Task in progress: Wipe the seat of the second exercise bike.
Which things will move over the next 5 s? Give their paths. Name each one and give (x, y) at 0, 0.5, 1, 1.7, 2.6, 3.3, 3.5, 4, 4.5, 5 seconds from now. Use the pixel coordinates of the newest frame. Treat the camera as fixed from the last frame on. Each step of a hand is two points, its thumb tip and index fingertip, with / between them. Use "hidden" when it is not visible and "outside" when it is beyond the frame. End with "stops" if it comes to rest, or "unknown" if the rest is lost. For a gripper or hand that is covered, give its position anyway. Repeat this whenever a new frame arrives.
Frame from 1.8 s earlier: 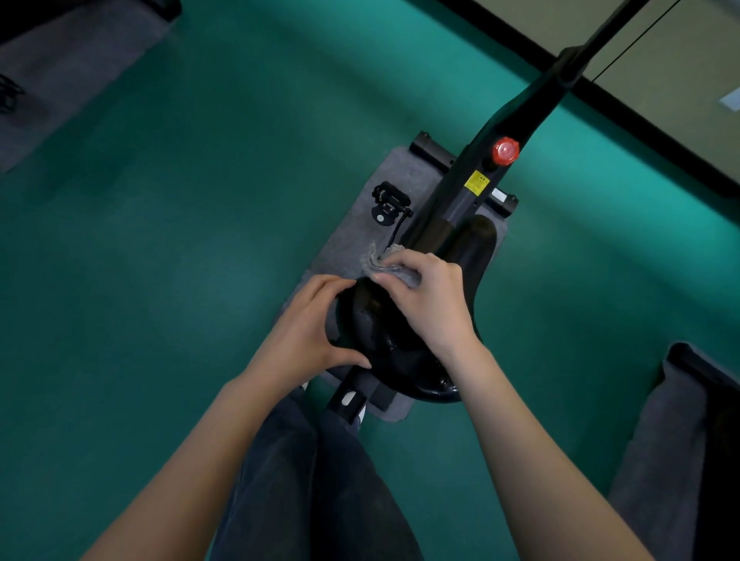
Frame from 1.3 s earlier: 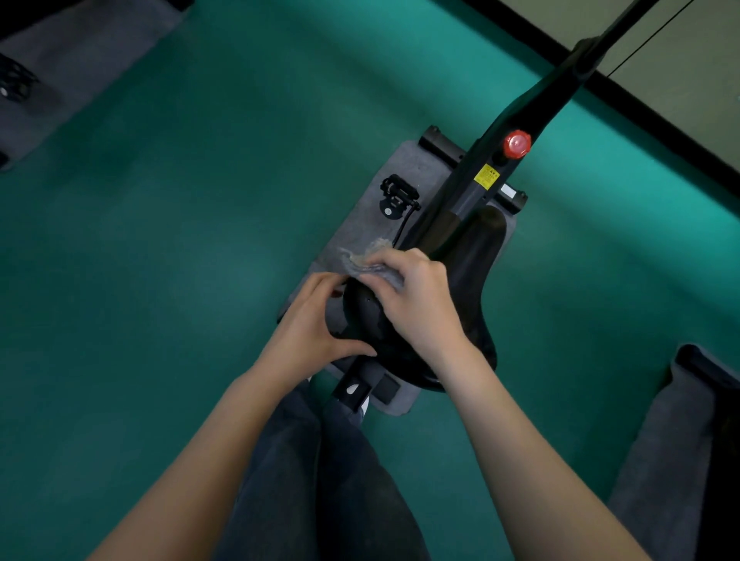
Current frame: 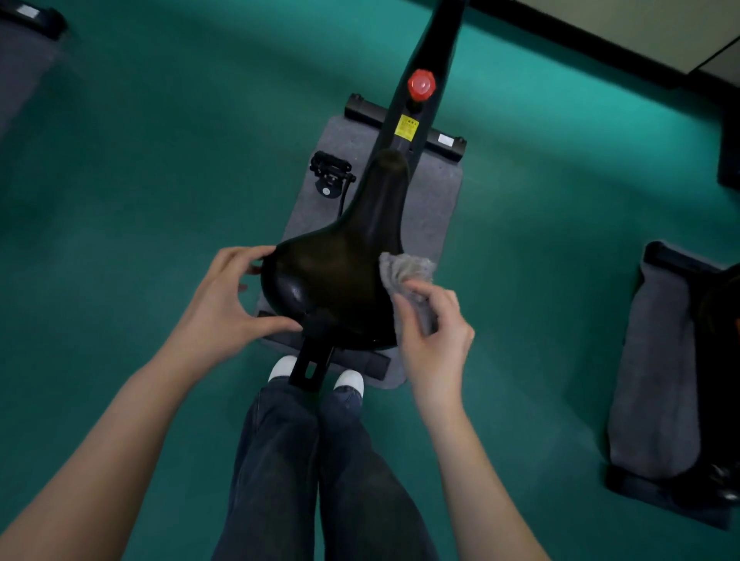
gray cleaning cloth: (408, 285) (438, 279) (437, 330) (335, 326) (334, 323) (289, 227) (275, 233) (242, 284) (251, 277) (297, 190)
left hand: (300, 328)/(279, 250) (298, 329)/(280, 250) (290, 326)/(294, 242) (268, 309)/(289, 239) (259, 294)/(284, 236) (279, 303)/(274, 245) (279, 304)/(267, 268) (302, 314)/(282, 301) (314, 310)/(289, 305) (258, 297)/(235, 290)
right hand: (401, 299)/(403, 288) (439, 273)/(444, 269) (438, 332)/(450, 326) (316, 332)/(329, 327) (319, 340)/(329, 330) (285, 223)/(280, 211) (268, 228)/(262, 223) (238, 285)/(230, 293) (243, 283)/(236, 288) (287, 182)/(273, 173)

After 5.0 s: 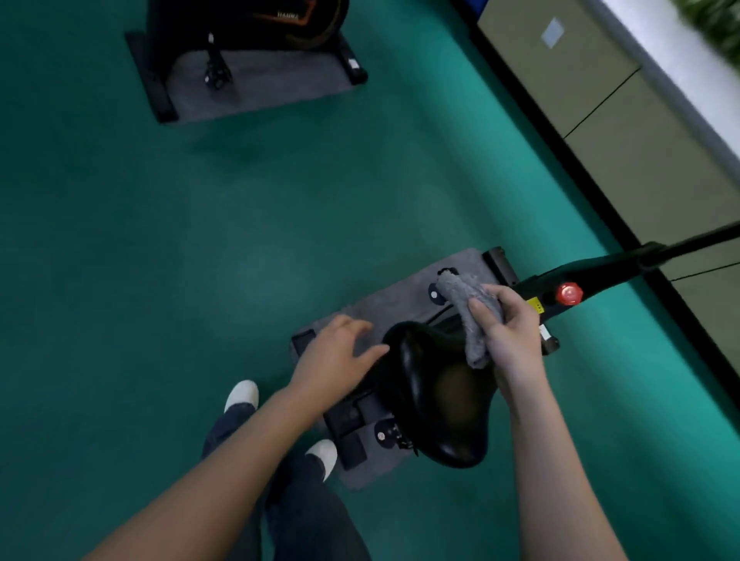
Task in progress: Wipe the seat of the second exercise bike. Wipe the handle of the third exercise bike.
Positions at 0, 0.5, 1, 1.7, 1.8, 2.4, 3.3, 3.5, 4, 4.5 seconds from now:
gray cleaning cloth: (472, 310) (430, 206) (209, 19) outside outside outside outside outside outside outside
left hand: (391, 346)/(372, 325) (328, 203)/(330, 152) outside outside outside outside outside outside outside outside
right hand: (468, 299)/(468, 290) (433, 195)/(443, 178) (219, 8)/outside outside outside outside outside outside outside outside

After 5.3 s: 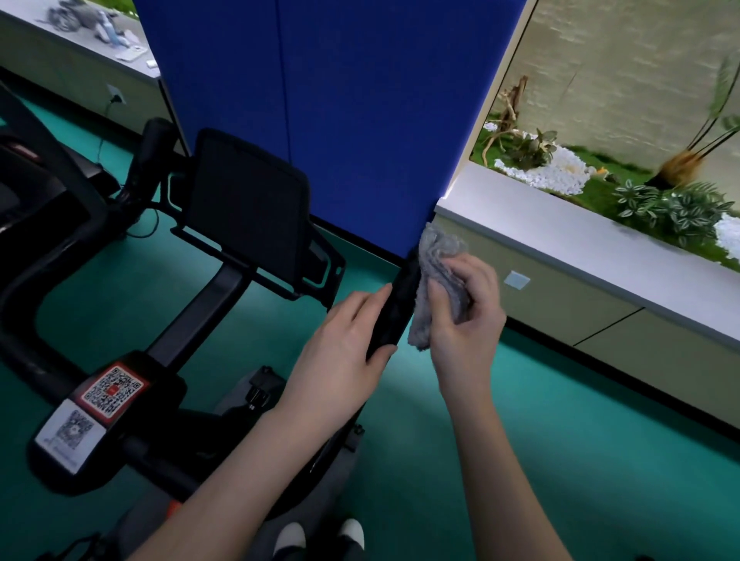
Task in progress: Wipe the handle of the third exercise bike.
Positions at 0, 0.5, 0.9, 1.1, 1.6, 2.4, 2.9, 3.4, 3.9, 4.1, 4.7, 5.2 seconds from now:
gray cleaning cloth: (437, 278) (440, 322) (411, 276) (391, 302) (444, 278) (449, 337) (397, 241) (373, 293) (353, 349) (415, 339) (359, 390) (399, 374)
left hand: (396, 343)/(390, 278) (382, 368)/(375, 316) (381, 371)/(370, 324) (374, 378)/(369, 330) (372, 379)/(371, 331) (372, 380)/(372, 332) (365, 375)/(363, 326) (352, 378)/(352, 332) (328, 400)/(330, 352) (338, 409)/(341, 358) (337, 442)/(341, 389) (333, 447)/(341, 389)
right hand: (434, 284)/(437, 265) (437, 317)/(442, 299) (404, 287)/(398, 265) (384, 315)/(377, 293) (452, 269)/(455, 257) (446, 316)/(445, 305) (390, 237)/(386, 229) (372, 286)/(371, 285) (349, 340)/(338, 333) (415, 325)/(409, 314) (361, 397)/(353, 380) (405, 368)/(410, 359)

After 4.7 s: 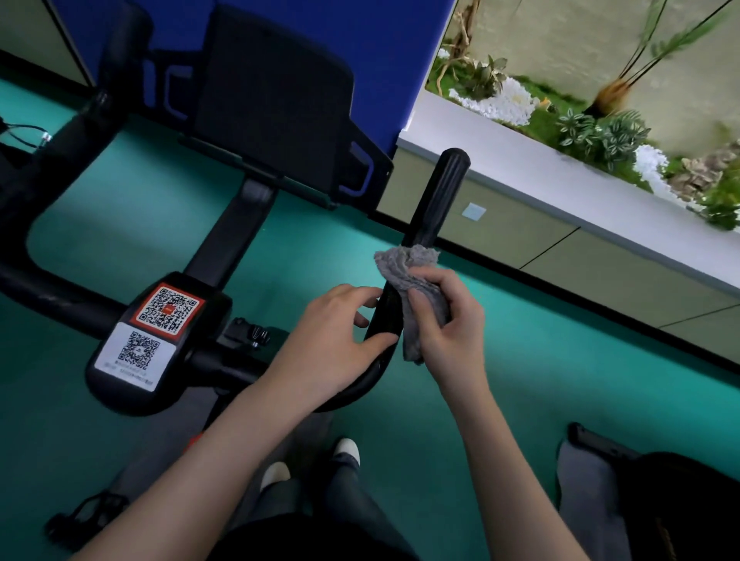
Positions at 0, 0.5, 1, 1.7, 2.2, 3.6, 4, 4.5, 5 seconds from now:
gray cleaning cloth: (412, 285) (436, 272) (438, 283) (417, 345) (407, 238) (392, 326) (396, 376) (389, 378) (381, 366)
left hand: (397, 332)/(390, 289) (394, 336)/(390, 288) (393, 337)/(391, 291) (391, 338)/(395, 296) (393, 333)/(381, 295) (356, 418)/(340, 361) (341, 408)/(337, 371) stops
right hand: (413, 291)/(407, 276) (441, 267)/(447, 256) (444, 274)/(451, 264) (402, 319)/(402, 309) (402, 234)/(387, 225) (396, 335)/(388, 321) (406, 371)/(403, 361) (404, 361)/(406, 356) (389, 340)/(382, 329)

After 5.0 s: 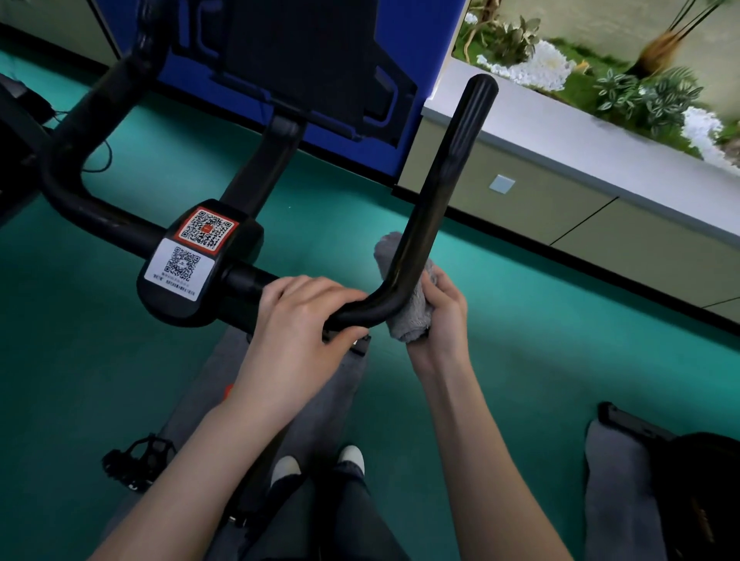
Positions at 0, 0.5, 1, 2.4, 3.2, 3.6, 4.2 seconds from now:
gray cleaning cloth: (407, 298) (440, 318) (388, 243) (366, 320) (376, 329) (338, 353) (362, 316)
left hand: (363, 329)/(364, 298) (360, 332)/(361, 301) (342, 332)/(328, 290) (313, 325)/(308, 288) (312, 326)/(307, 288) (313, 327)/(308, 290) (253, 323)/(236, 249)
right hand: (415, 274)/(408, 262) (441, 298)/(439, 284) (397, 233)/(381, 229) (359, 335)/(363, 316) (395, 317)/(395, 302) (345, 337)/(347, 327) (360, 313)/(372, 294)

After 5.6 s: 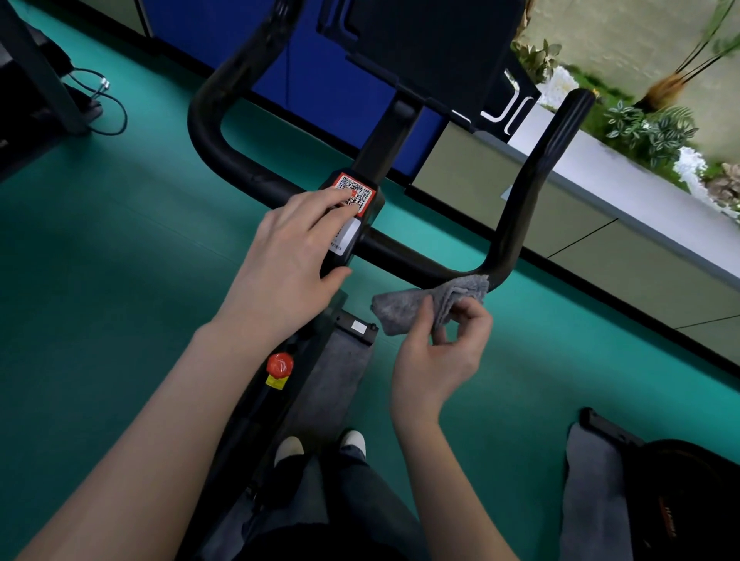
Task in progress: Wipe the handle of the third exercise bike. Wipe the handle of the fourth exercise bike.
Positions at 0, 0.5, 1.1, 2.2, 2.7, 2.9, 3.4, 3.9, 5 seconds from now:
gray cleaning cloth: (430, 303) (387, 263) (485, 252) (408, 240) (431, 263) (500, 278) (678, 360) outside (710, 179)
left hand: (345, 272)/(350, 205) (337, 272)/(351, 206) (341, 272)/(351, 208) (347, 273)/(353, 207) (353, 276)/(361, 207) (402, 276)/(409, 221) (587, 328)/(592, 281) (727, 367)/(721, 316) (636, 173)/(621, 143)
right hand: (429, 301)/(450, 299) (362, 273)/(374, 262) (488, 241)/(482, 221) (389, 223)/(381, 218) (422, 251)/(419, 237) (497, 263)/(507, 249) (675, 344)/(704, 339) outside (708, 173)/(715, 162)

